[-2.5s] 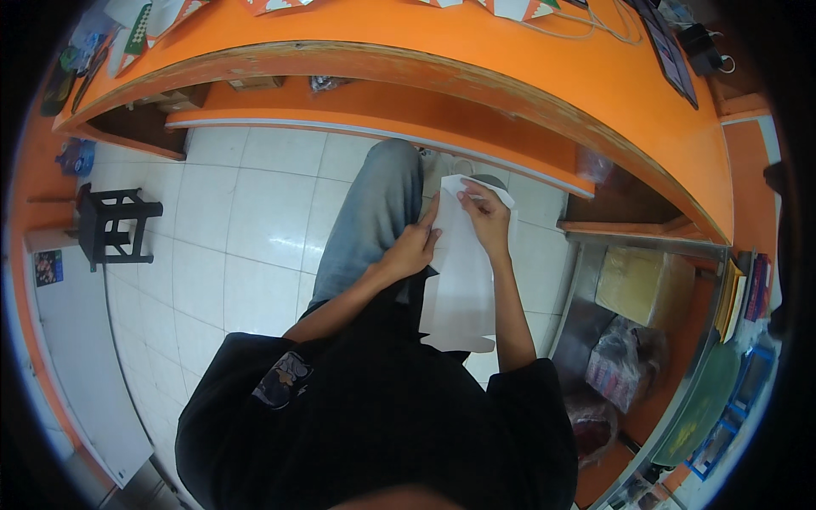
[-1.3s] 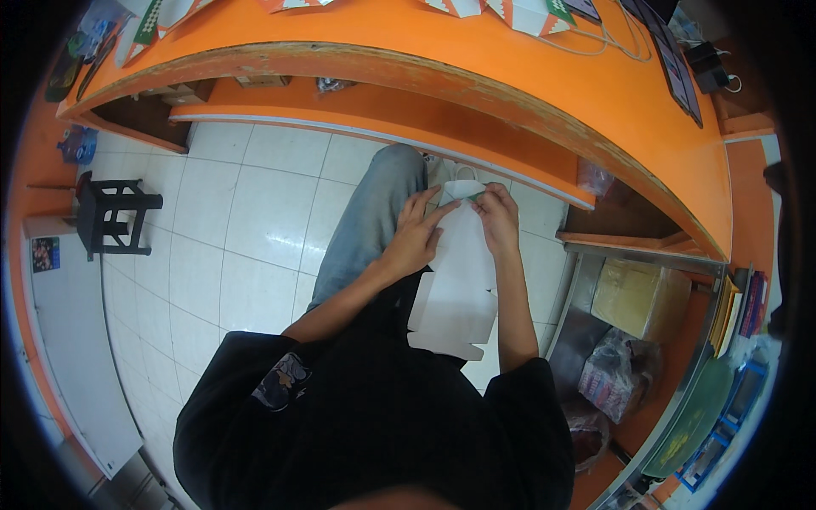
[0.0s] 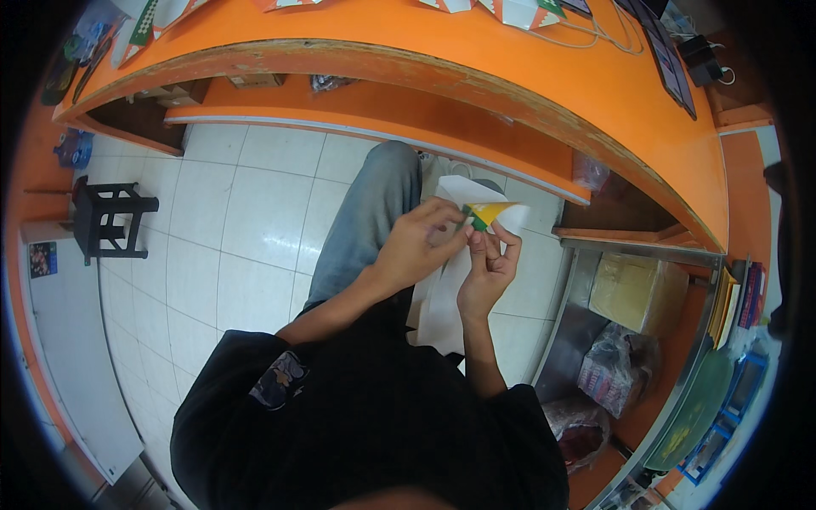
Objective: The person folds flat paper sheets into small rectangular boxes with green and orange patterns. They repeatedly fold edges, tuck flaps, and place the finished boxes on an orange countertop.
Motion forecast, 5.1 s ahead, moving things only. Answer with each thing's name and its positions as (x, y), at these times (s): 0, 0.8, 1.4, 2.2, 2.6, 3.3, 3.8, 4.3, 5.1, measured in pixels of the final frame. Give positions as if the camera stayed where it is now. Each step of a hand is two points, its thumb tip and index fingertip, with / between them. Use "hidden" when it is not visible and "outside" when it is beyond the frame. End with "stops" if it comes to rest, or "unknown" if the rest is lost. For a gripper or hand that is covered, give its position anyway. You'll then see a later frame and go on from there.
paper box with green, orange and yellow pattern: (462, 249) (476, 255) (473, 245) (465, 244) (466, 230) (475, 253) (475, 250) (475, 251) (464, 255)
left hand: (469, 232)/(464, 224) (464, 245)/(468, 225) (469, 253)/(456, 233) (446, 238)/(447, 225) (448, 217)/(439, 215) (451, 238)/(453, 232) (451, 248)/(457, 236) (449, 244)/(454, 238) (450, 236)/(446, 239)
right hand: (478, 233)/(492, 227) (476, 236)/(484, 227) (482, 220)/(480, 209) (461, 239)/(474, 223) (435, 252)/(451, 236) (458, 247)/(469, 229) (459, 246)/(469, 234) (460, 248)/(468, 238) (455, 243)/(461, 233)

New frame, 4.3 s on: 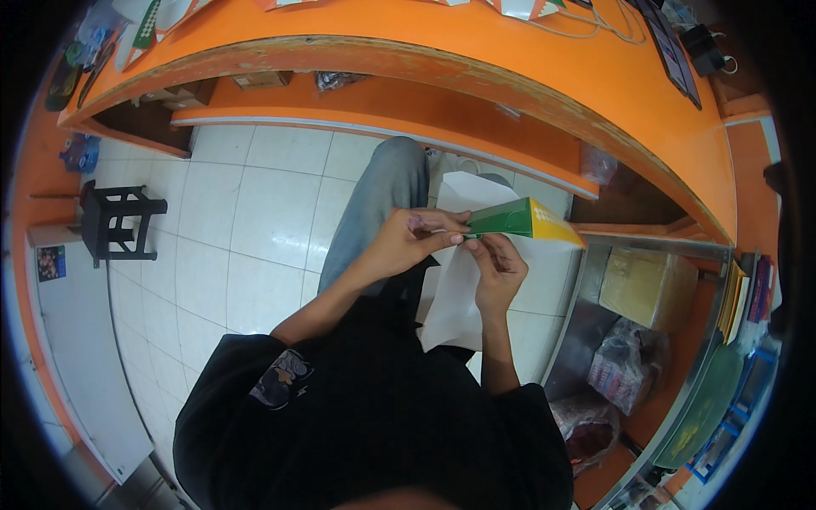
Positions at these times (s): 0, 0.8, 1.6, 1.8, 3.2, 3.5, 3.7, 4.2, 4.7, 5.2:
paper box with green, orange and yellow pattern: (485, 245) (474, 249) (483, 231) (481, 231) (497, 244) (500, 241) (502, 248) (495, 220) (470, 168) (477, 172)
left hand: (458, 238)/(463, 233) (458, 230)/(455, 234) (464, 263)/(467, 201) (443, 242)/(450, 205) (426, 240)/(431, 233) (430, 240)/(435, 235) (433, 243)/(437, 237) (435, 235)/(422, 231) (412, 207)/(396, 207) (442, 239)/(437, 198)
right hand: (469, 243)/(478, 233) (464, 238)/(470, 227) (473, 216)/(472, 213) (468, 209)/(471, 198) (437, 248)/(446, 234) (439, 245)/(445, 235) (439, 244)/(441, 236) (430, 244)/(430, 219) (471, 232)/(475, 222) (474, 234)/(473, 234)

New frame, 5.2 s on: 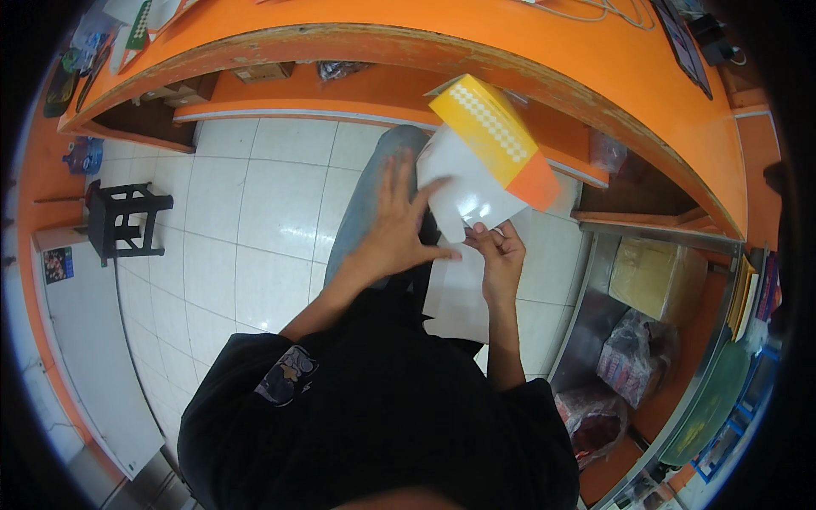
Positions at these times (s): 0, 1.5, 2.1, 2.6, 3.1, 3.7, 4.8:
paper box with green, orange and yellow pattern: (482, 159) (409, 176) (407, 169) (398, 176) (484, 152) (465, 144) (341, 263)
left hand: (447, 228)/(441, 186) (443, 221)/(440, 218) (445, 230)/(450, 218) (443, 232)/(449, 222) (415, 209)/(416, 190) (430, 235)/(435, 188) (417, 250)/(404, 214)
right hand: (479, 223)/(479, 223) (450, 230)/(452, 233) (457, 224)/(460, 233) (450, 235)/(455, 223) (481, 214)/(494, 215) (462, 234)/(477, 202) (390, 315)/(385, 297)

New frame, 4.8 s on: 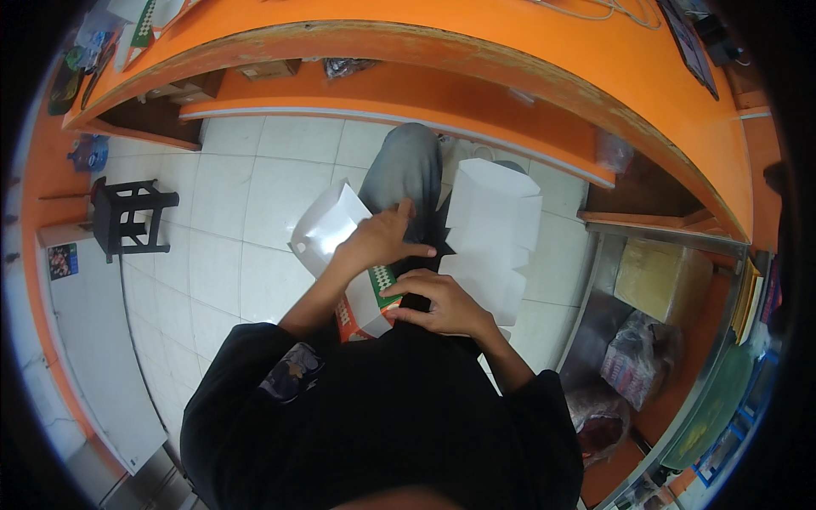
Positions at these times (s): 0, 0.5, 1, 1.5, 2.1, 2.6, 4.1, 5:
paper box with green, orange and yellow pattern: (347, 261) (382, 269) (394, 229) (415, 226) (411, 246) (407, 247) (426, 226) (406, 263)
left hand: (423, 249)/(410, 213) (426, 298)/(436, 294) (436, 239)/(430, 231) (439, 238)/(430, 240) (450, 243)/(445, 224) (442, 241)/(439, 220) (433, 201)/(428, 192) (439, 227)/(442, 220)
right hand: (396, 314)/(390, 296) (422, 239)/(418, 237) (442, 233)/(446, 216) (467, 231)/(464, 235) (457, 226)/(456, 222) (456, 237)/(451, 231) (436, 247)/(461, 211) (459, 222)/(457, 221)

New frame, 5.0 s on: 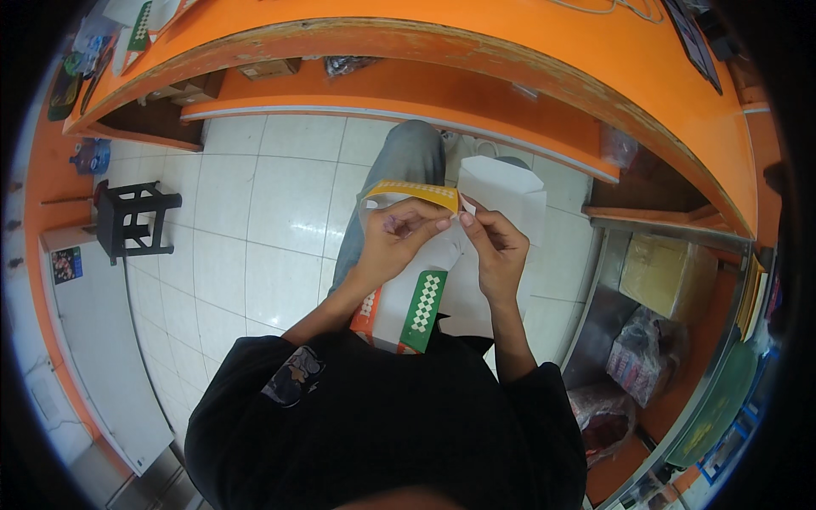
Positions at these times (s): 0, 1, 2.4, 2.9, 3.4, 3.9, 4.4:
paper box with green, orange and yellow pattern: (411, 261) (415, 250) (418, 205) (434, 117) outside outside outside
left hand: (444, 225)/(447, 217) (439, 227)/(450, 215) (358, 150)/(346, 112) (384, 198)/(388, 169) outside outside outside
right hand: (464, 220)/(461, 219) (441, 237)/(452, 189) (452, 267)/(478, 182) (463, 193)/(487, 139) (545, 9)/outside (550, 0)/outside outside

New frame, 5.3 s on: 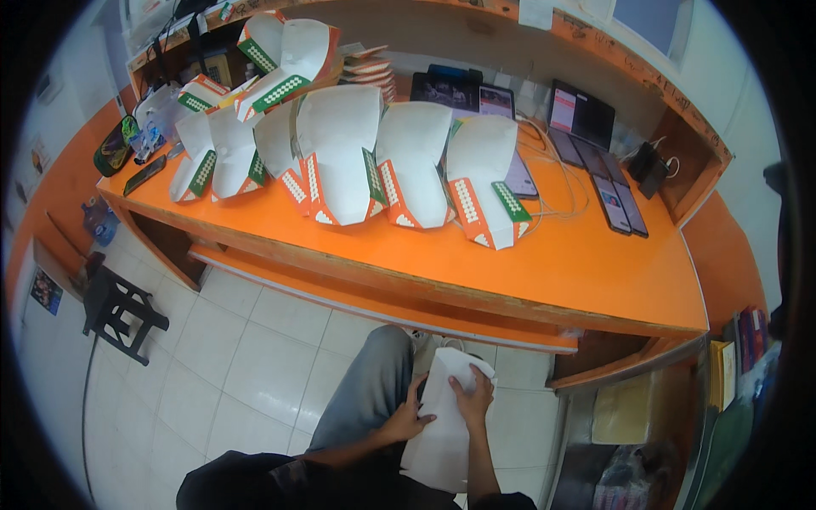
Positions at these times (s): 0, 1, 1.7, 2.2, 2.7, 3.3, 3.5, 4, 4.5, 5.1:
white paper box sheet with green and yellow flaps: (446, 418) (438, 423) (458, 414) (460, 414) (462, 421) (473, 416) (472, 418) (457, 402) (451, 404) (450, 413)
left hand: (436, 419)/(424, 374) (432, 392)/(431, 381) (447, 397)/(443, 392) (456, 401)/(450, 395) (457, 409)/(458, 402) (446, 387)/(444, 371) (441, 382)/(440, 375) (432, 390)/(430, 374) (434, 385)/(432, 380) (436, 401)/(439, 392)
right hand: (448, 382)/(471, 365) (457, 376)/(470, 376) (463, 395)/(465, 386) (460, 405)/(464, 394) (462, 406)/(475, 400) (444, 392)/(456, 369) (424, 430)/(449, 376) (441, 406)/(446, 394) (432, 409)/(439, 397) (447, 406)/(450, 394)

